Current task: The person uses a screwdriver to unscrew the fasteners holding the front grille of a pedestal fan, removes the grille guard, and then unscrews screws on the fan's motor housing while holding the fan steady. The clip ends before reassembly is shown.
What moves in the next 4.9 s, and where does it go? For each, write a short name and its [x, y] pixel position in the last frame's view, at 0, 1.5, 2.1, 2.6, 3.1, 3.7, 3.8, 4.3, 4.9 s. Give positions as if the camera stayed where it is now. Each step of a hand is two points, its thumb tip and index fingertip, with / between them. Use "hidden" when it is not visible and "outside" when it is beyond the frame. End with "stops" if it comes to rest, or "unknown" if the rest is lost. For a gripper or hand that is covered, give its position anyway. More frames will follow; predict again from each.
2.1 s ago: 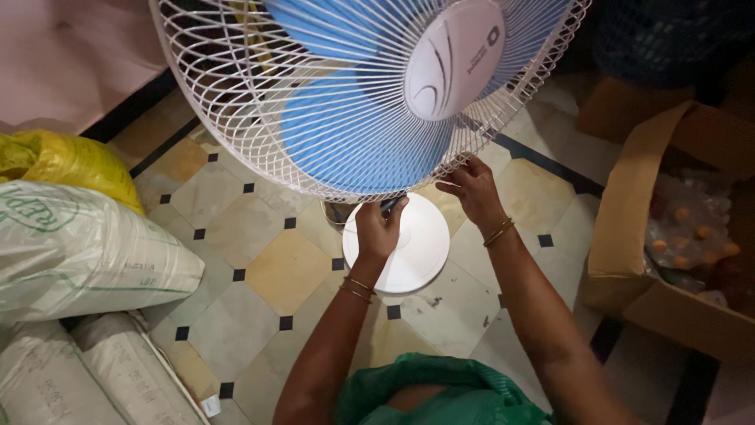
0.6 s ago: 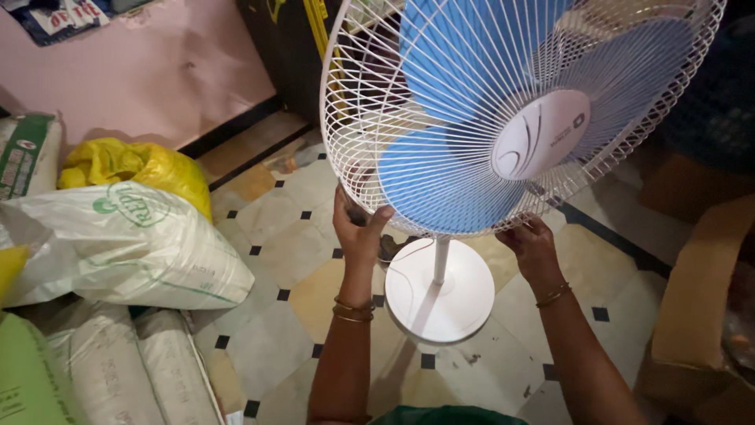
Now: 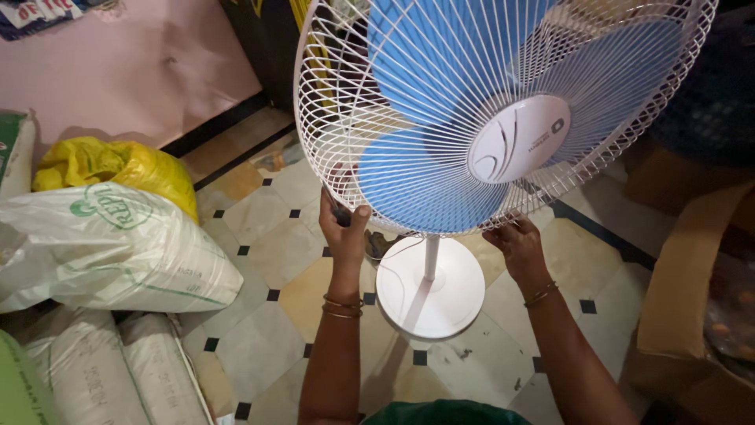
black-handled screwdriver: [340, 213] [443, 274] [444, 252] [447, 247] [441, 245] [439, 244] [443, 244] [444, 248] [437, 246]
left hand: [366, 204]/[341, 168] [445, 282]/[449, 272] [452, 249]/[450, 239] [460, 251]/[450, 239] [451, 237]/[451, 237] [454, 239]/[446, 239] [462, 248]/[449, 242] [460, 242]/[452, 239] [449, 237]/[449, 238]
right hand: [491, 231]/[487, 225] [505, 224]/[503, 221] stops

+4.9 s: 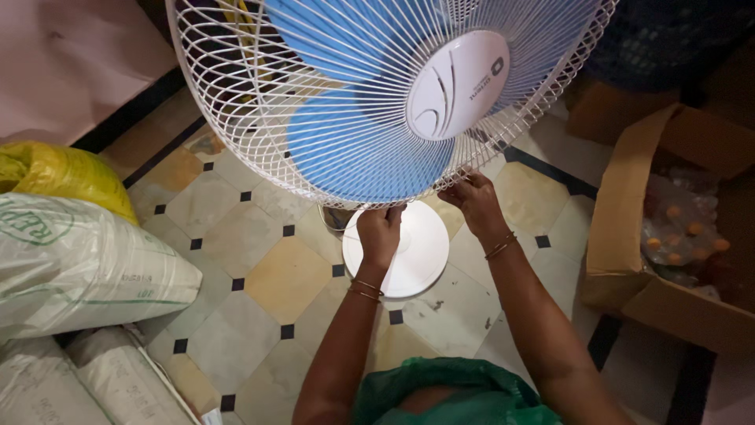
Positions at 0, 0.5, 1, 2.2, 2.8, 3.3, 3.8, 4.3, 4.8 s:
left hand: [401, 201]/[401, 201] [412, 206]/[398, 198] [419, 210]/[400, 202] [415, 208]/[404, 204] [416, 209]/[405, 200] [411, 203]/[401, 198] [413, 210]/[401, 201] [410, 201]/[403, 202] [411, 204]/[399, 192]

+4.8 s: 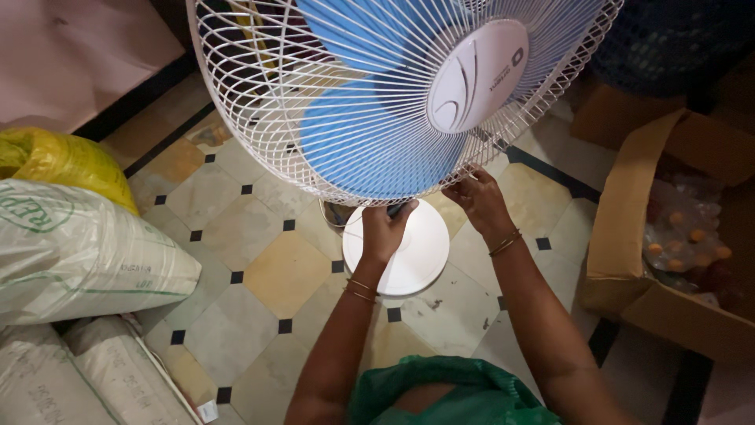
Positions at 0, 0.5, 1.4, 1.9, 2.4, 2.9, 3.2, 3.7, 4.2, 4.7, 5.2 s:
black-handled screwdriver: [395, 209] [397, 210] [402, 209] [400, 210] [396, 212] [393, 213] [411, 210] [399, 207] [404, 204] stops
left hand: [416, 201]/[404, 189] [413, 199]/[405, 198] [420, 204]/[410, 193] [419, 202]/[406, 193] [415, 202]/[405, 194] [407, 198]/[408, 206] stops

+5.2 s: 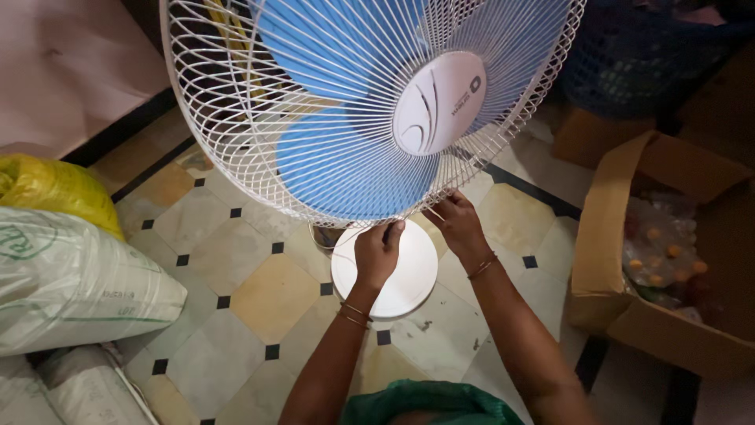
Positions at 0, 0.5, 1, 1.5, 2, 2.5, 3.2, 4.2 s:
black-handled screwdriver: [390, 230] [398, 232] [388, 237] [315, 249] [313, 243] [146, 129] outside [252, 186]
left hand: [402, 224]/[397, 226] [400, 225]/[405, 237] [393, 224]/[398, 237] [327, 235]/[328, 231] [328, 229]/[324, 243] [158, 106]/[140, 53] outside [283, 168]/[258, 145]
right hand: [439, 197]/[433, 193] [441, 196]/[434, 191] [438, 197]/[434, 195] [441, 195]/[436, 193] [435, 199]/[428, 193] [438, 189]/[436, 187] [437, 193]/[435, 191] [443, 211]/[445, 209]

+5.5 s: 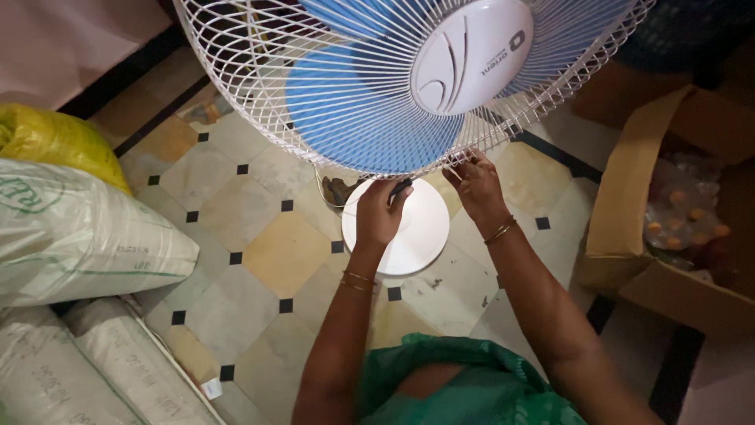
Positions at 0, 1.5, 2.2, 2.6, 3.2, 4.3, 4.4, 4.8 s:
right hand: [459, 161]/[461, 154] [457, 154]/[453, 154] [445, 167]/[444, 160] [461, 154]/[453, 155] stops

